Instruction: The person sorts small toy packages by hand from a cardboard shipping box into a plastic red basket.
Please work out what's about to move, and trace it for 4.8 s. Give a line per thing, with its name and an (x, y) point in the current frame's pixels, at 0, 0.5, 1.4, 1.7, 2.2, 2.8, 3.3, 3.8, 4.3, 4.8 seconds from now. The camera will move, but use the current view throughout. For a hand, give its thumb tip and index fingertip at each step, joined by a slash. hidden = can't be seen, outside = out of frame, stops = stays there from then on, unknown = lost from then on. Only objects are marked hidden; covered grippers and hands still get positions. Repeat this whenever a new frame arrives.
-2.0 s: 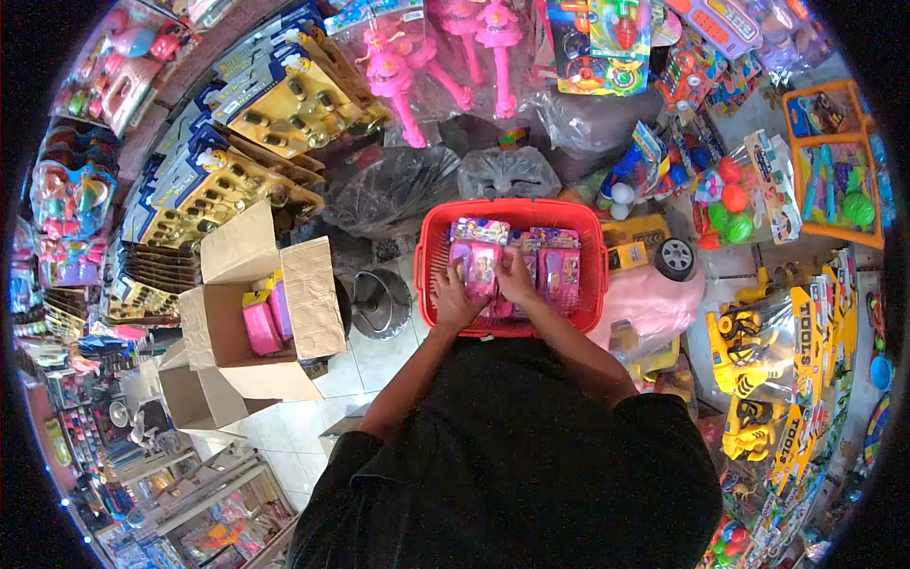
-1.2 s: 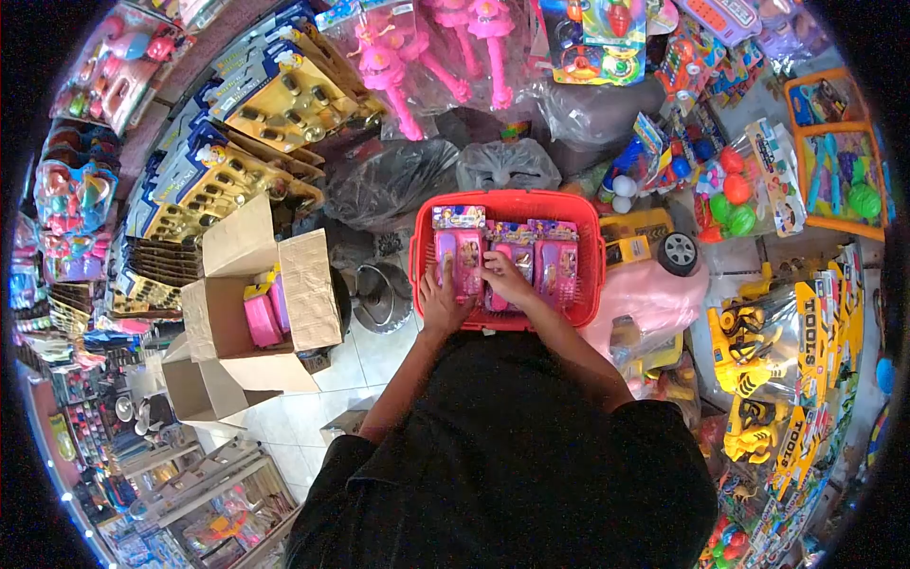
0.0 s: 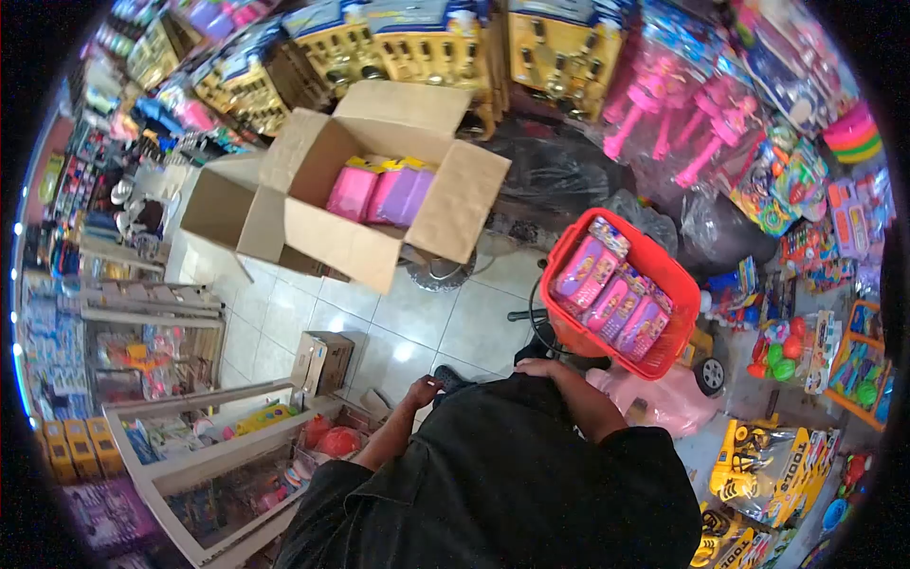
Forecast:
purple toy phone package: (414, 198) (414, 198) (414, 198) (414, 198) (425, 191) (410, 181) (345, 147) (326, 151) (342, 168) (361, 179)
purple toy phone package: (397, 195) (397, 195) (397, 195) (397, 195) (397, 195) (397, 195) (397, 195) (406, 189) (374, 182) (394, 218)
left hand: (443, 383)/(436, 384) (384, 415)/(384, 418) (291, 269)/(295, 269) (299, 184)/(302, 183) (363, 183)/(368, 179) (366, 183)/(370, 182) (337, 144)/(352, 145) (319, 151)/(331, 149) (332, 166)/(349, 166) (348, 179)/(368, 175)
right hand: (508, 372)/(509, 375) (450, 370)/(457, 365) (300, 256)/(292, 257) (351, 185)/(354, 183) (402, 203)/(439, 188) (400, 193)/(424, 175) (373, 157)/(378, 159) (393, 198)/(423, 181) (363, 203)/(398, 184) (414, 233)/(424, 225)

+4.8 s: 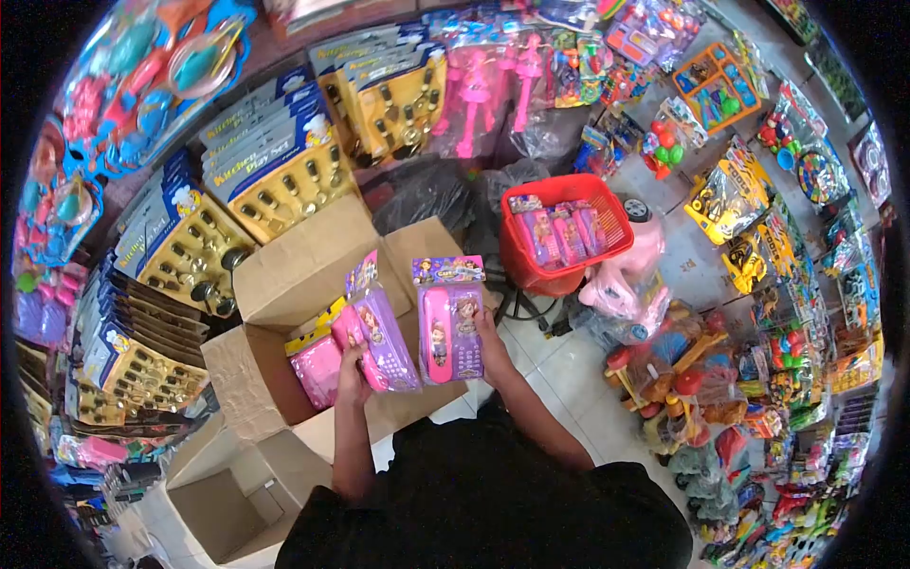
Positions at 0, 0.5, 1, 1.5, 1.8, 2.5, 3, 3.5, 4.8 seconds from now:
purple toy phone package: (378, 330) (564, 327) (583, 314) (583, 232) (578, 220) (571, 222) stops
purple toy phone package: (449, 323) (602, 324) (611, 320) (614, 239) (601, 223) (590, 214) (591, 220) stops
left hand: (362, 344)/(365, 326) (564, 329)/(560, 316) (583, 311)/(581, 308) (580, 226)/(571, 225) (577, 215)/(564, 216) (577, 219)/(551, 213) (571, 223)/(543, 217) (582, 227)/(553, 212) (506, 437)/(492, 444)
right hand: (483, 312)/(469, 305) (634, 324)/(618, 313) (636, 317)/(623, 312) (634, 231)/(628, 231) (617, 211)/(614, 212) (593, 227)/(599, 205) (598, 225)/(602, 202) (604, 222)/(609, 205) (566, 408)/(564, 413)

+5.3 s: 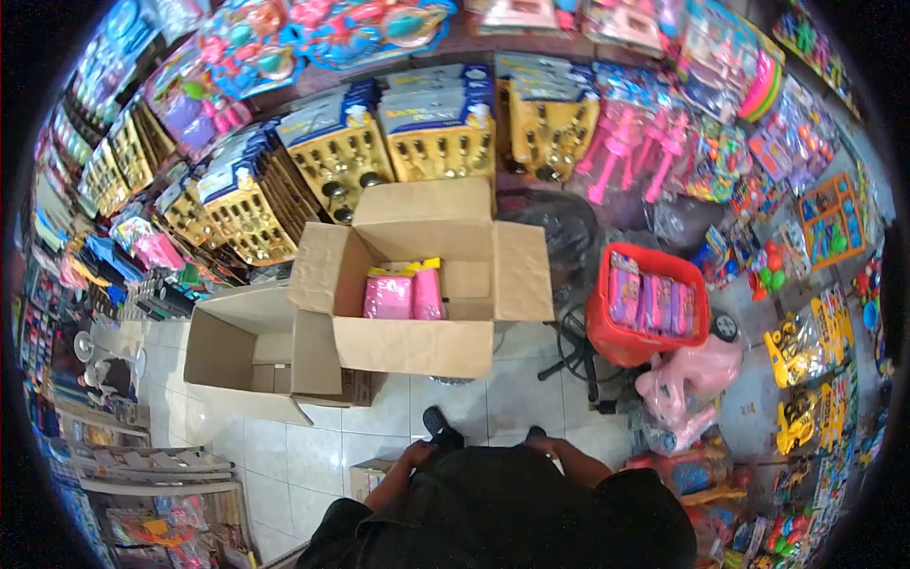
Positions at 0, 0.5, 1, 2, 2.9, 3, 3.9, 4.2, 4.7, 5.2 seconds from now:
pink toy phone package: (388, 296) (388, 296) (388, 296) (400, 287) (393, 264) (385, 260) (365, 273) (370, 280) (348, 264) hidden
pink toy phone package: (427, 290) (427, 290) (427, 290) (427, 290) (427, 290) (427, 290) (412, 275) (409, 254) (373, 258) (337, 281)
left hand: (439, 448)/(437, 453) (397, 397)/(400, 393) (390, 272)/(380, 267) (393, 280)/(386, 275) (377, 266)/(384, 274) (369, 260)/(376, 267) (343, 267)/(360, 267) (351, 274)/(360, 279) (357, 271)/(349, 270) (323, 292)/(322, 285)
right hand: (519, 444)/(522, 447) (416, 393)/(417, 395) (410, 265)/(412, 270) (398, 298)/(414, 273) (430, 279)/(454, 275) (429, 291)/(454, 285) (415, 271)/(421, 273) (405, 267)/(414, 247) (369, 279)/(378, 243) (385, 277)/(390, 280)

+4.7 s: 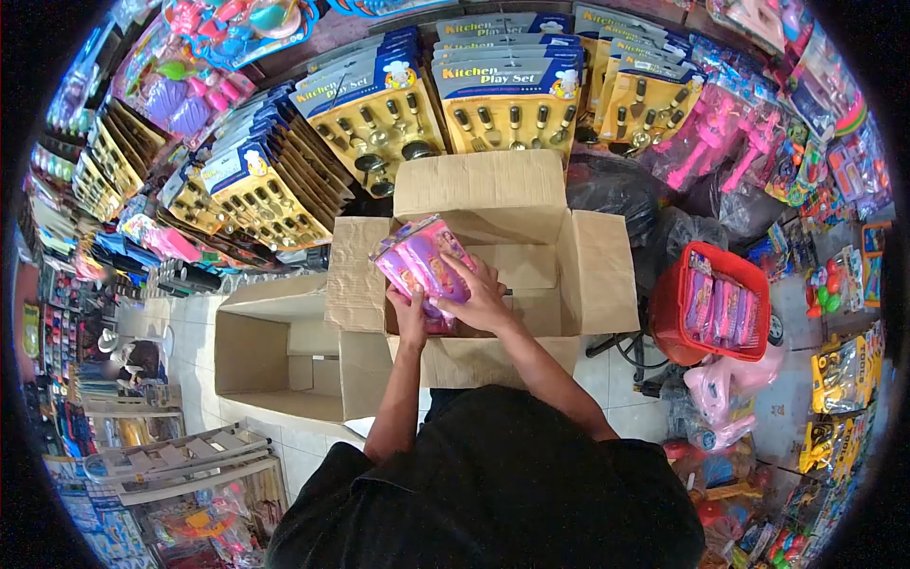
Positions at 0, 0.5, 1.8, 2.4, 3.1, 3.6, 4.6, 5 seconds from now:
pink toy phone package: (402, 272) hidden hidden hidden hidden hidden hidden (757, 297)
pink toy phone package: (435, 266) (388, 290) (491, 318) (613, 354) (697, 364) (722, 311) (737, 307) (735, 309)
pink toy phone package: (441, 321) (441, 321) (559, 337) (664, 392) (736, 400) (765, 326) (776, 316) (776, 316)
left hand: (416, 284)/(403, 277) (374, 311)/(369, 296) (462, 337)/(464, 301) (600, 366)/(596, 326) (700, 367)/(693, 353) (727, 313)/(715, 300) (742, 312)/(722, 296) (716, 297)/(704, 284)
right hand: (436, 303)/(446, 255) (443, 275)/(448, 276) (562, 361)/(579, 328) (667, 421)/(668, 382) (735, 414)/(735, 397) (758, 345)/(766, 337) (748, 331)/(766, 300) (735, 329)/(749, 304)

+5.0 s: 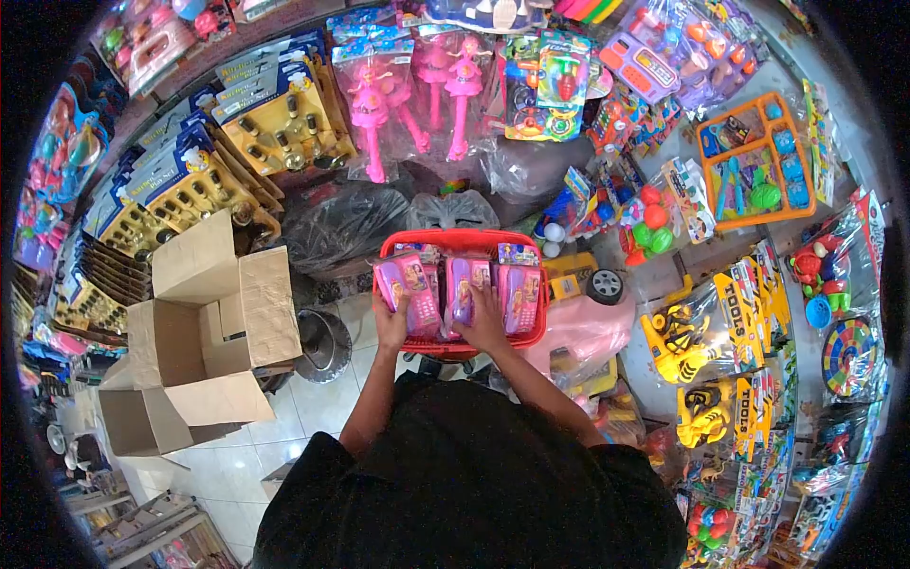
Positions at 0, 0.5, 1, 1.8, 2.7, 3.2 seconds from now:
red plastic basket: (459, 292) (459, 292) (458, 291) (482, 330) (491, 378) (495, 393)
pink toy phone package: (408, 290) (422, 295) (447, 311) stops
pink toy phone package: (519, 292) (516, 291) (507, 432) stops
left hand: (405, 293)/(390, 283) (420, 298)/(384, 280) (381, 277)/(372, 280) (406, 275)/(406, 282) (459, 293)/(463, 303) (472, 307)/(477, 320)
right hand: (457, 320)/(473, 286) (521, 293)/(533, 280) (541, 288)/(546, 285) (580, 344)/(565, 343) (566, 432)/(552, 425) (564, 456)/(548, 443)

